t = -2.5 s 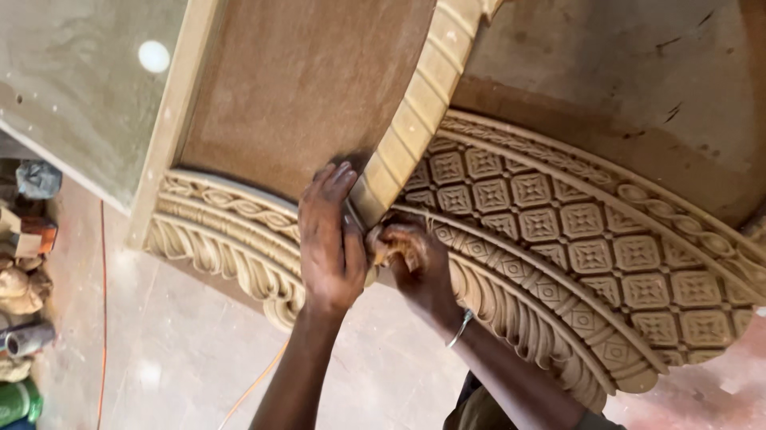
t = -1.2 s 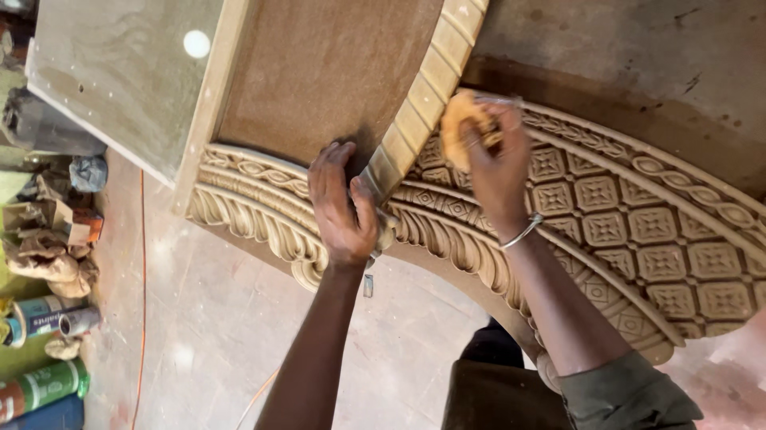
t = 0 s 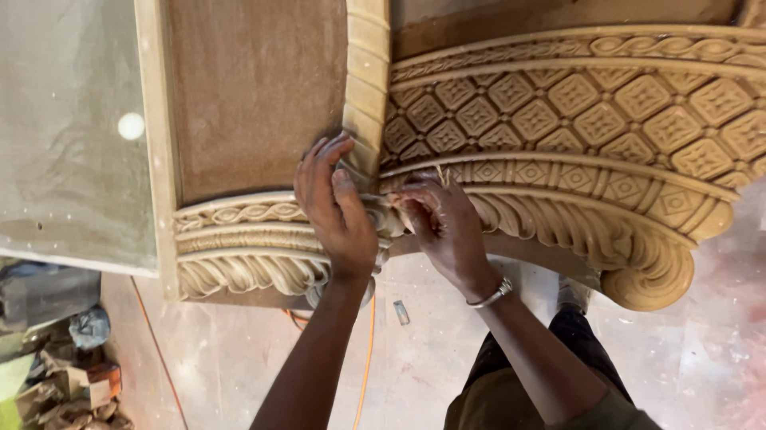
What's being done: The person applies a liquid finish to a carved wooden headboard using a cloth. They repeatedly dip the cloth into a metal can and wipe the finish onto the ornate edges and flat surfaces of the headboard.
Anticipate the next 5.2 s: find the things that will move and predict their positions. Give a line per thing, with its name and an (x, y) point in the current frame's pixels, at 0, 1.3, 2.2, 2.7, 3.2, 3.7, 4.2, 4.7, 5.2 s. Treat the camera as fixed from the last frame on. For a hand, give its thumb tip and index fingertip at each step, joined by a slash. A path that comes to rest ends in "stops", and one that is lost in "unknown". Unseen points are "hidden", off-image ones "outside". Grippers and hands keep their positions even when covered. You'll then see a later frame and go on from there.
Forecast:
orange-stained cloth rag: (409, 213) (415, 237) (417, 244) (395, 272) (386, 276) (422, 263) (395, 283) (384, 337) (348, 333)
left hand: (341, 171)/(348, 145) (366, 209)/(346, 157) (358, 212)/(342, 163) (359, 217)/(349, 171) (355, 215)/(345, 170) (354, 215)/(348, 171) (350, 223)/(345, 184) (348, 233)/(362, 206) (253, 276)/(280, 268)
right hand: (409, 206)/(408, 191) (407, 240)/(413, 219) (412, 243)/(426, 218) (394, 275)/(403, 263) (385, 280)/(392, 265) (404, 263)/(417, 248) (398, 293)/(398, 272) (382, 344)/(376, 327) (338, 336)/(358, 332)

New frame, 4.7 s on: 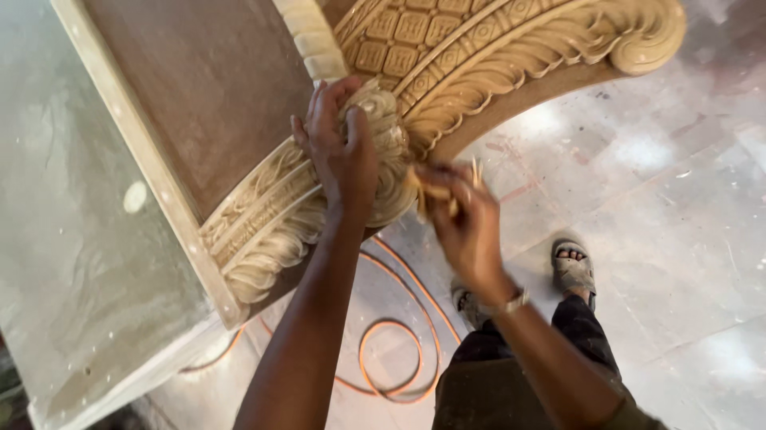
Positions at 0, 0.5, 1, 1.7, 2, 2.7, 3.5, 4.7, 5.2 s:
orange-stained cloth rag: (431, 191) (402, 223) (391, 241) (264, 328) (260, 332) (238, 357) (199, 350) (220, 356) (215, 382)
left hand: (356, 110)/(357, 86) (295, 198)/(315, 171) (285, 208)/(302, 180) (195, 274)/(219, 244) (197, 279)/(218, 251) (225, 273)/(234, 250) (222, 281)/(232, 260) (220, 280)/(227, 257) (224, 278)/(227, 254)
right hand: (434, 206)/(418, 179) (395, 236)/(409, 214) (371, 247)/(400, 241) (257, 329)/(266, 314) (245, 341)/(261, 329) (226, 357)/(240, 344) (205, 371)/(204, 344) (228, 372)/(210, 355) (205, 396)/(205, 370)

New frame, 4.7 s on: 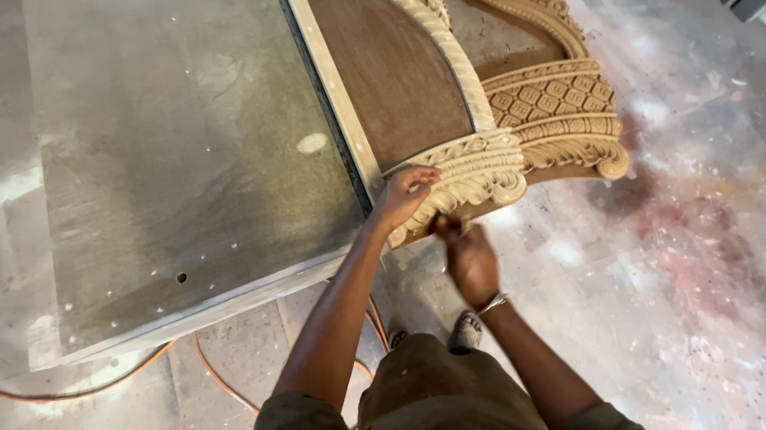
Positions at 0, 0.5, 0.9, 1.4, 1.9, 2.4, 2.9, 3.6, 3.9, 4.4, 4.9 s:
orange-stained cloth rag: (449, 226) (410, 259) (399, 265) (463, 212) (451, 210) (443, 215) (439, 208) (445, 201) (469, 191) (458, 192) (454, 193)
left hand: (427, 188)/(436, 173) (428, 187)/(436, 171) (428, 186)/(438, 171) (431, 189)/(440, 166) (429, 183)/(436, 167) (427, 178)/(429, 162) (429, 173)/(426, 159) (429, 174)/(426, 159) (428, 172)/(426, 160) (429, 174)/(429, 163) (438, 189)/(438, 164)
right hand: (449, 239)/(436, 225) (401, 268)/(398, 251) (408, 258)/(409, 247) (463, 232)/(444, 212) (455, 226)/(441, 214) (445, 223)/(439, 215) (437, 221)/(437, 203) (446, 213)/(444, 192) (465, 201)/(464, 183) (461, 203)/(459, 185) (459, 207)/(453, 188)

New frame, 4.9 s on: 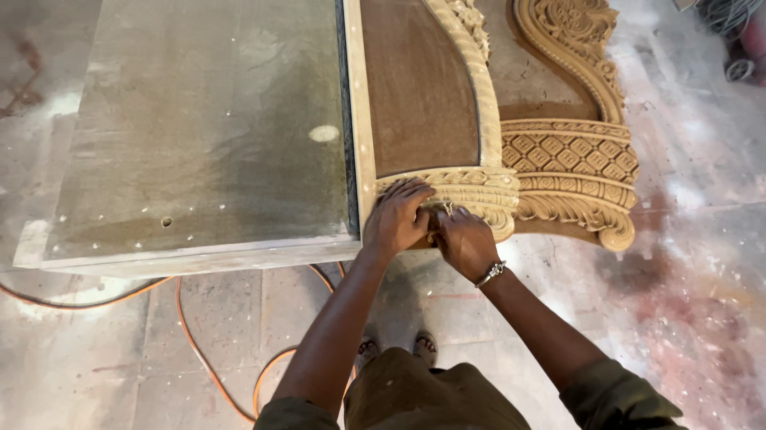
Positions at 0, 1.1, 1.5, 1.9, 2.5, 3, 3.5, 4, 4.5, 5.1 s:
orange-stained cloth rag: (438, 222) (451, 223) (448, 225) (447, 218) (447, 224) (491, 215) (475, 229) (472, 229) (478, 231) (422, 253)
left hand: (423, 213)/(431, 189) (422, 209)/(428, 188) (424, 210)/(427, 188) (423, 208)/(428, 185) (423, 209)/(427, 189) (424, 211)/(427, 191) (426, 210)/(429, 191) (424, 212)/(430, 191) (424, 210)/(430, 191) (408, 196)/(421, 185)
right hand: (438, 236)/(439, 217) (448, 232)/(446, 212) (443, 236)/(445, 207) (446, 221)/(446, 207) (454, 233)/(444, 210) (480, 216)/(485, 205) (483, 238)/(488, 209) (477, 244)/(491, 216) (484, 247)/(502, 222) (444, 261)/(437, 237)

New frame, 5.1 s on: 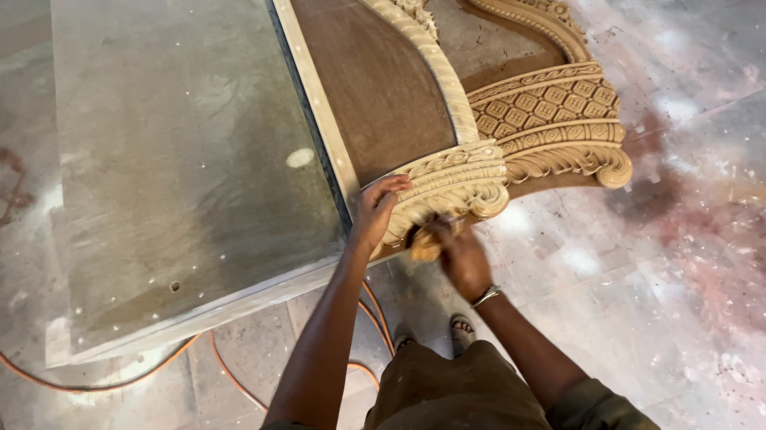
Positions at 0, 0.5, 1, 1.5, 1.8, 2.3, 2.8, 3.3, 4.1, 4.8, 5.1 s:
orange-stained cloth rag: (425, 244) (419, 246) (373, 267) (374, 261) (429, 264) (404, 259) (375, 267) (383, 260) (391, 265) (417, 252) (542, 253)
left hand: (394, 195)/(404, 180) (396, 199)/(406, 187) (393, 207)/(404, 191) (393, 206)/(405, 191) (396, 202)/(406, 189) (395, 207)/(406, 189) (395, 206)/(406, 188) (396, 211)/(409, 192) (402, 223)/(412, 209) (394, 232)/(404, 212) (402, 228)/(410, 211)
right hand: (448, 243)/(434, 224) (429, 252)/(415, 235) (380, 282)/(379, 259) (378, 276)/(379, 265) (430, 273)/(435, 249) (396, 270)/(389, 255) (376, 275)/(373, 256) (391, 267)/(379, 253) (392, 281)/(382, 267) (426, 266)/(421, 252) (550, 245)/(536, 240)

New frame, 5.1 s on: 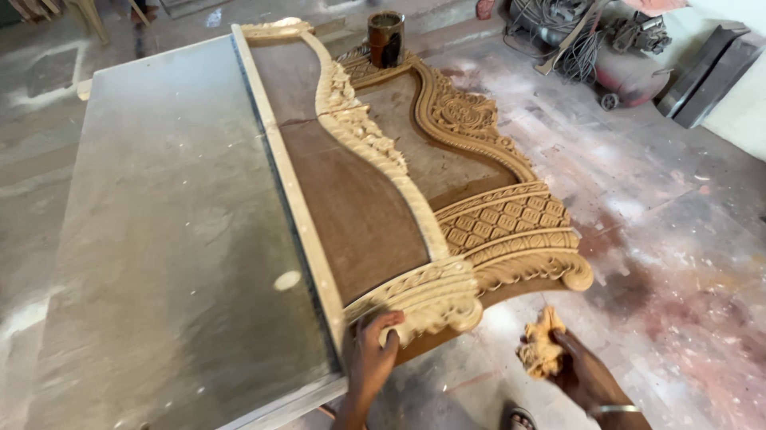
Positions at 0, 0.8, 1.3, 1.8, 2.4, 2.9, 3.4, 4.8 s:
orange-stained cloth rag: (541, 345) (564, 216) (576, 128) (609, 89) (591, 85) (565, 33) (538, 12) (529, 7)
left hand: (397, 333)/(403, 315) (543, 215)/(541, 213) (554, 132)/(552, 131) (609, 86)/(605, 85) (587, 59)/(587, 53) (529, 17)/(532, 12) outside/(510, 15) (540, 3)/(511, 16)
right hand: (547, 337)/(534, 332) (595, 220)/(585, 211) (643, 146)/(630, 150) (615, 92)/(606, 94) (586, 86)/(579, 89) (571, 29)/(555, 28) outside/(552, 1) outside

